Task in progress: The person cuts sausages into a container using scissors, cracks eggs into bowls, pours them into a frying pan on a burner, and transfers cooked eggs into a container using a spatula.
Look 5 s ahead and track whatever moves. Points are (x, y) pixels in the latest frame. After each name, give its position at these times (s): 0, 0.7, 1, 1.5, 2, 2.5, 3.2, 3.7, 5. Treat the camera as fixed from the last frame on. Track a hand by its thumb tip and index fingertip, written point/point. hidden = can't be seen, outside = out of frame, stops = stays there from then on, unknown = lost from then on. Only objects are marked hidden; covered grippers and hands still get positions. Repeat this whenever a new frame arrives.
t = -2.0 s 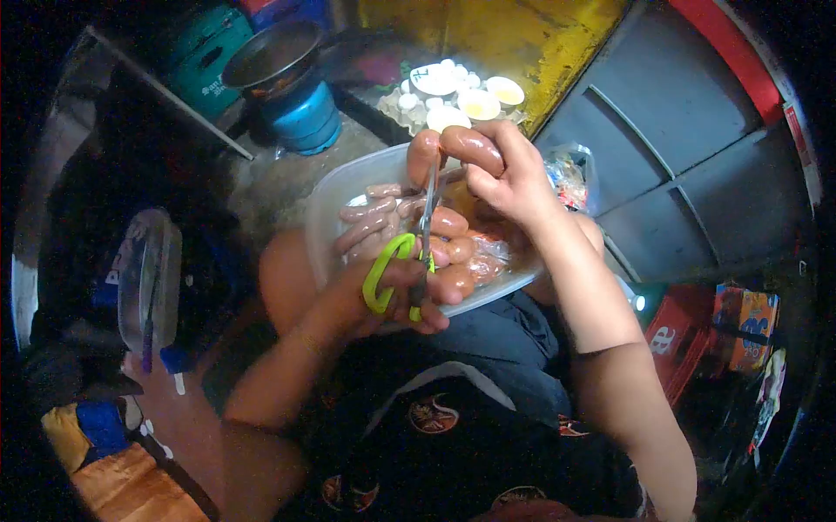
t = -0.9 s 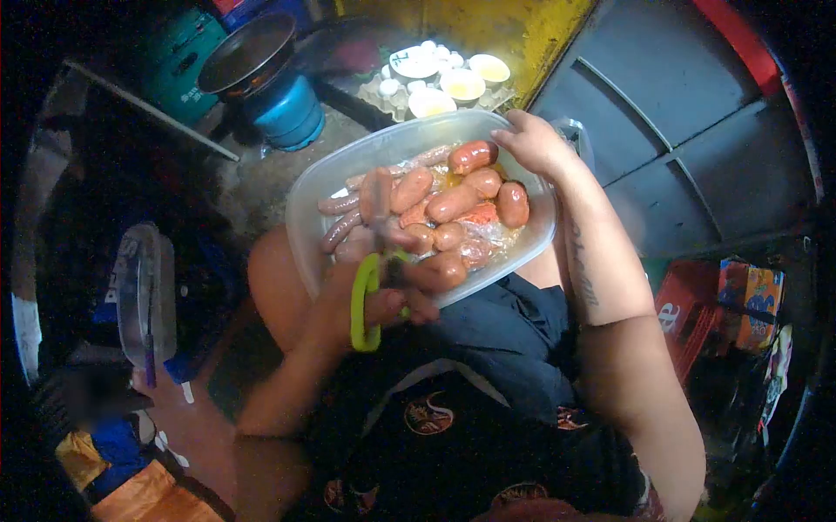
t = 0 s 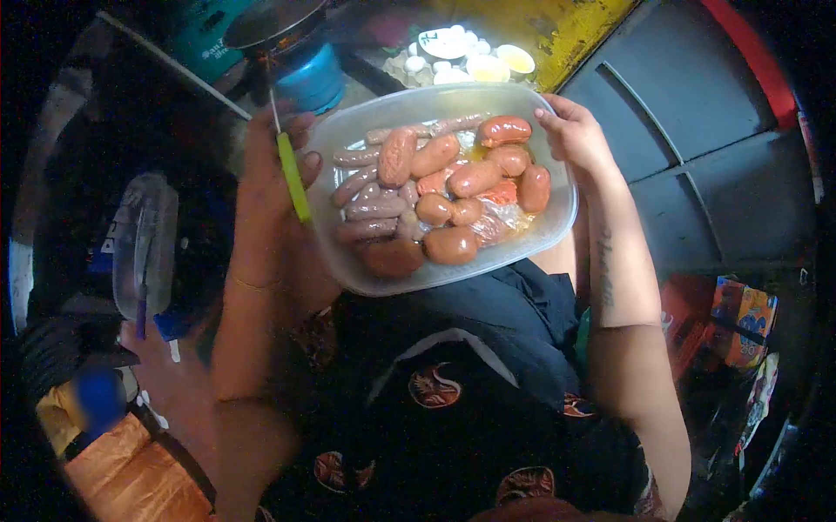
green-handled scissors: (287, 159) outside (126, 446) (205, 409) (191, 392) (207, 378) (231, 372) (227, 386) hidden
clear plastic tub of sausages: (438, 189) (282, 334) (187, 382) (224, 374) (220, 362) (228, 346) (222, 337) stops
plump sausage link: (435, 155) (247, 309) (173, 364) hidden hidden hidden hidden hidden hidden
plump sausage link: (397, 155) (214, 316) (166, 382) hidden hidden hidden hidden hidden hidden
small white bowl: (452, 78) (452, 78) (452, 78) (452, 78) (452, 78) (452, 78) (452, 78) (452, 78) (465, 92)
left hand: (314, 149)/(285, 104) (139, 349)/(97, 336) (123, 421)/(113, 412) (211, 404)/(203, 403) (200, 384)/(190, 394) (217, 369)/(203, 379) (249, 366)/(239, 368) (115, 300)/(99, 300) (466, 110)/(468, 63)
right hand: (538, 112)/(532, 105) (354, 102)/(344, 90) (198, 262)/(198, 241) (219, 324)/(208, 312) (228, 308)/(217, 294) (189, 321)/(185, 313) (479, 77)/(475, 78) (484, 62)/(484, 68) (601, 73)/(598, 75)

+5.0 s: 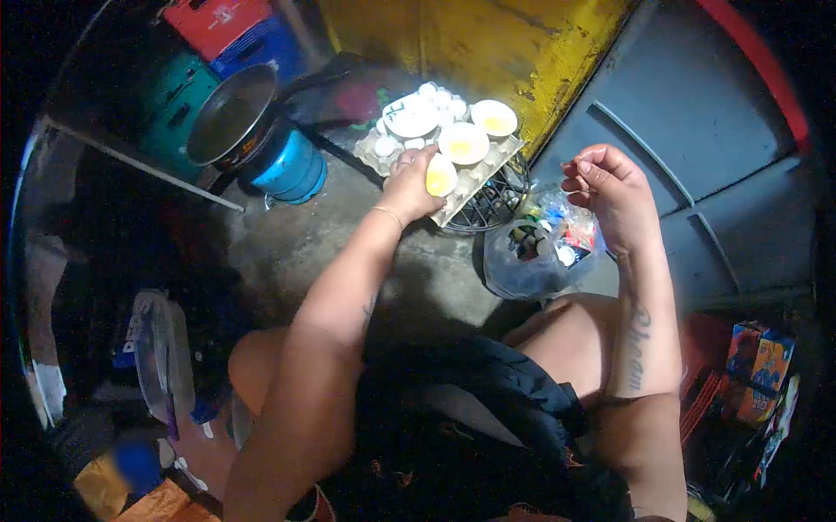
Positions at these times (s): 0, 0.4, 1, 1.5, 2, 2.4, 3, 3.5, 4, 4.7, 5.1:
small white bowl: (440, 175) (429, 175) (218, 107) (199, 133) (206, 138) (243, 140) (315, 149) (388, 164) (408, 161) (402, 159) (427, 153)
small white bowl: (464, 144) (464, 144) (464, 144) (464, 144) (464, 144) (464, 144) (464, 144) (464, 144) (464, 144) (463, 145) (485, 147)
left hand: (442, 201)/(436, 145) (433, 198)/(416, 144) (222, 126)/(192, 89) (200, 143)/(175, 119) (198, 138)/(187, 120) (191, 131)/(187, 116) (181, 110)/(182, 102) (399, 186)/(376, 136) (425, 182)/(391, 142) (417, 179)/(384, 141) (441, 176)/(415, 131)
right hand: (583, 161)/(580, 162) (572, 154)/(570, 152) (523, 160)/(526, 155) (502, 178)/(502, 166) (501, 184)/(499, 167) (502, 191)/(499, 169) (508, 197)/(507, 173) (521, 182)/(517, 163) (502, 144)/(505, 150) (481, 153)/(486, 154) (505, 156)/(508, 156)

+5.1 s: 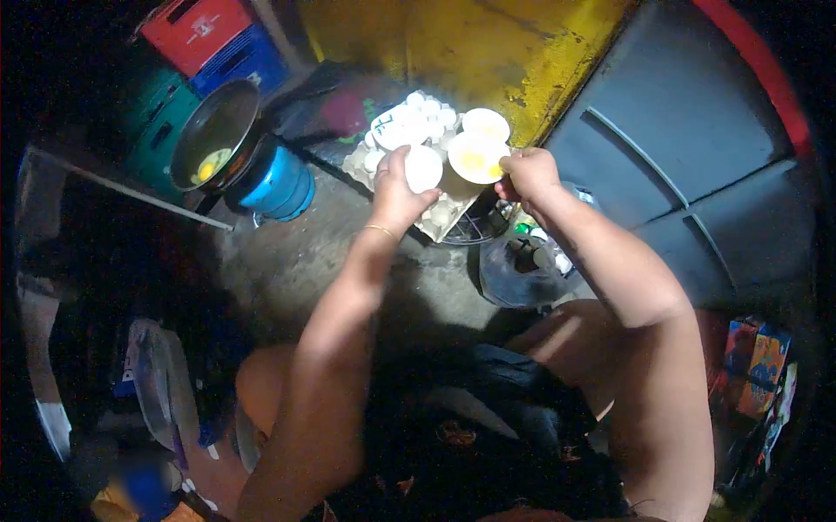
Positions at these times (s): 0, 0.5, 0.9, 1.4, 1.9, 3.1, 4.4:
small white bowl: (419, 168) (446, 169) (441, 173) hidden hidden (440, 172) (440, 172)
small white bowl: (478, 158) (494, 176) (490, 174) (446, 191) (376, 193) (214, 114) hidden
left hand: (436, 192)/(407, 147) (455, 192)/(438, 145) (452, 206)/(431, 134) (444, 236)/(435, 151) (388, 244)/(348, 148) (223, 122)/(188, 99) (201, 99)/(198, 78)
right hand: (499, 167)/(502, 167) (519, 180)/(521, 184) (514, 180)/(516, 183) (469, 186)/(479, 188) (403, 178)/(412, 179) (448, 198)/(447, 186) (463, 203)/(457, 188)

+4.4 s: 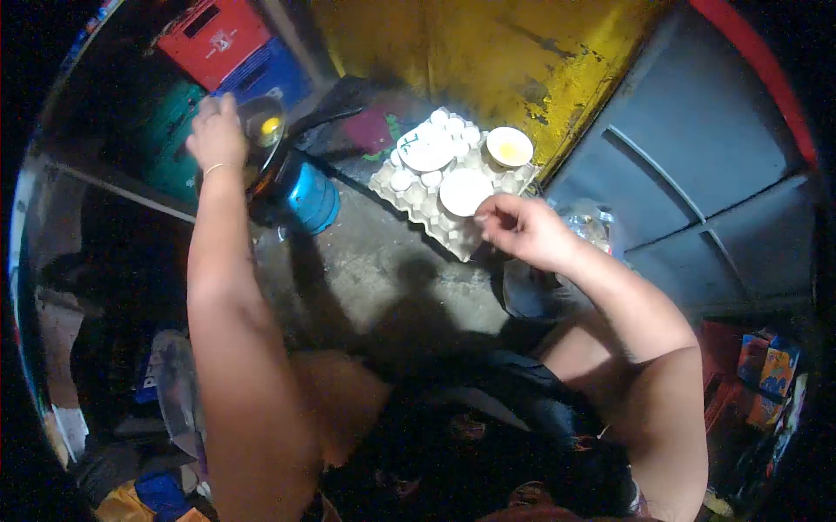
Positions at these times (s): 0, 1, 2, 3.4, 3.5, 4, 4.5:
small white bowl: hidden (238, 235) (308, 244) (425, 179) (435, 168) (467, 126) (515, 144)
small white bowl: (509, 147) (509, 147) (509, 147) (505, 144) (503, 143) (511, 138) (549, 137)
left hand: (226, 119)/(223, 98) (253, 240)/(213, 232) (330, 249)/(277, 215) (448, 204)/(405, 147) (455, 192)/(413, 137) (482, 149)/(448, 98) (521, 168)/(505, 119)
right hand: (491, 228)/(486, 214) (641, 473)/(643, 459) (536, 495)/(528, 477) (502, 168)/(528, 121) (497, 169)/(526, 123) (502, 157)/(524, 121) (544, 158)/(565, 118)

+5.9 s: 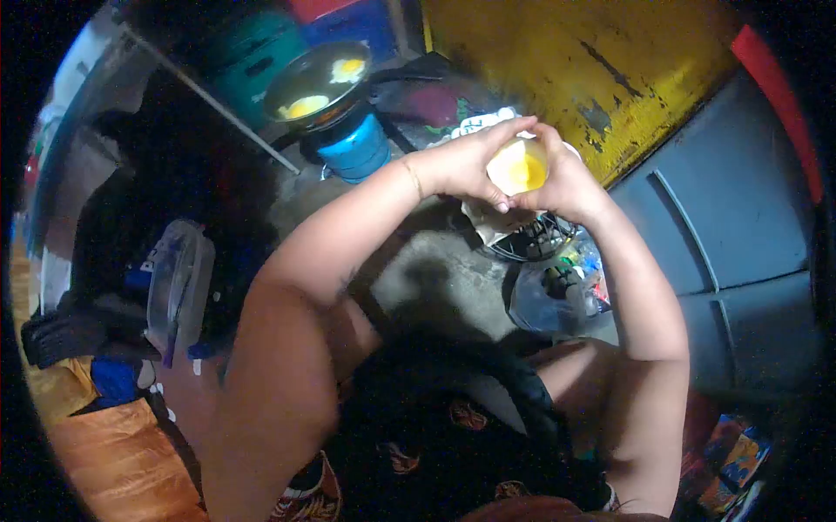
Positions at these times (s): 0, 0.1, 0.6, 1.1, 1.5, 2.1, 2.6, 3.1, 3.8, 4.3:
small white bowl: (512, 186) (512, 186) (512, 186) (512, 186) (512, 186) (512, 186) (512, 186) (512, 186) (526, 180) (536, 173)
small white bowl: (517, 167) (490, 172) (361, 191) (301, 136) (275, 75) hidden hidden hidden (478, 173) (499, 190)
left hand: (502, 208)/(531, 121) (477, 215)/(503, 119) (368, 240)/(365, 133) (310, 169)/(289, 105) (286, 84)/(249, 62) (295, 75)/(267, 59) (281, 62)/(274, 40) (272, 34)/(274, 19) (481, 201)/(459, 151) (497, 221)/(481, 171)
right hand: (513, 204)/(531, 125) (489, 214)/(501, 127) (382, 237)/(372, 137) (334, 165)/(346, 96) (466, 277)/(467, 231) (521, 294)/(527, 259) (523, 296)/(531, 261) (526, 297)/(528, 264) (543, 190)/(537, 187) (548, 183)/(547, 181)

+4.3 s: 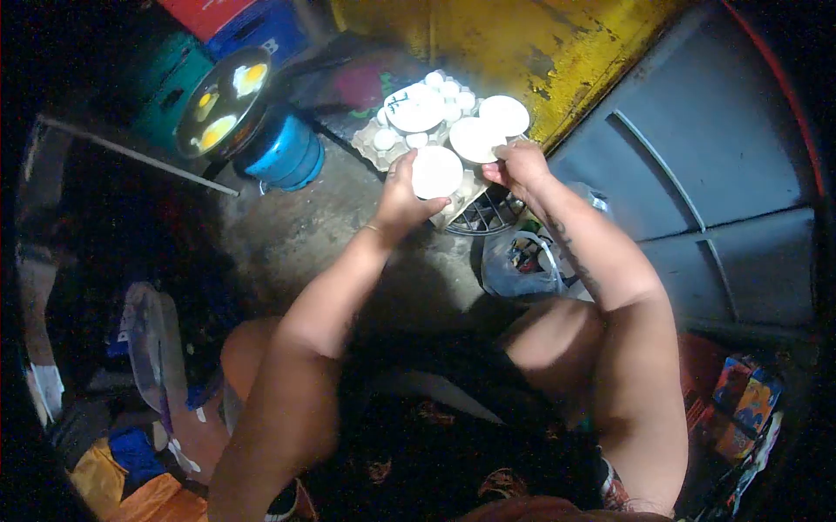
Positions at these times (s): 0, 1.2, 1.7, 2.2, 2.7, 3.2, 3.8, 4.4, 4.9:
white patterned dish: (414, 108) (414, 108) (417, 108) (380, 96) (350, 108) (346, 116) stops
white egg: (385, 138) (386, 138) (486, 159) (509, 161) (491, 143) (492, 145) (483, 146) (495, 123) (489, 129)
white egg: (417, 140) (417, 140) (417, 140) (417, 140) (417, 140) (418, 139) (463, 129) (470, 118) (475, 122)
left hand: (444, 202)/(414, 151) (394, 148)/(376, 131) (417, 115)/(398, 108) (369, 116)/(371, 115) (357, 115)/(340, 110) (409, 143)/(420, 129) (469, 139)/(454, 108) (472, 129)/(471, 106) (463, 130)/(470, 108)
right hand: (493, 147)/(492, 144) (496, 143)/(503, 137) (483, 130)/(470, 139) (505, 134)/(493, 141) (498, 129)/(485, 124) (499, 125)/(479, 128) (489, 121)/(470, 121) (480, 130)/(481, 113) (475, 135)/(483, 118)

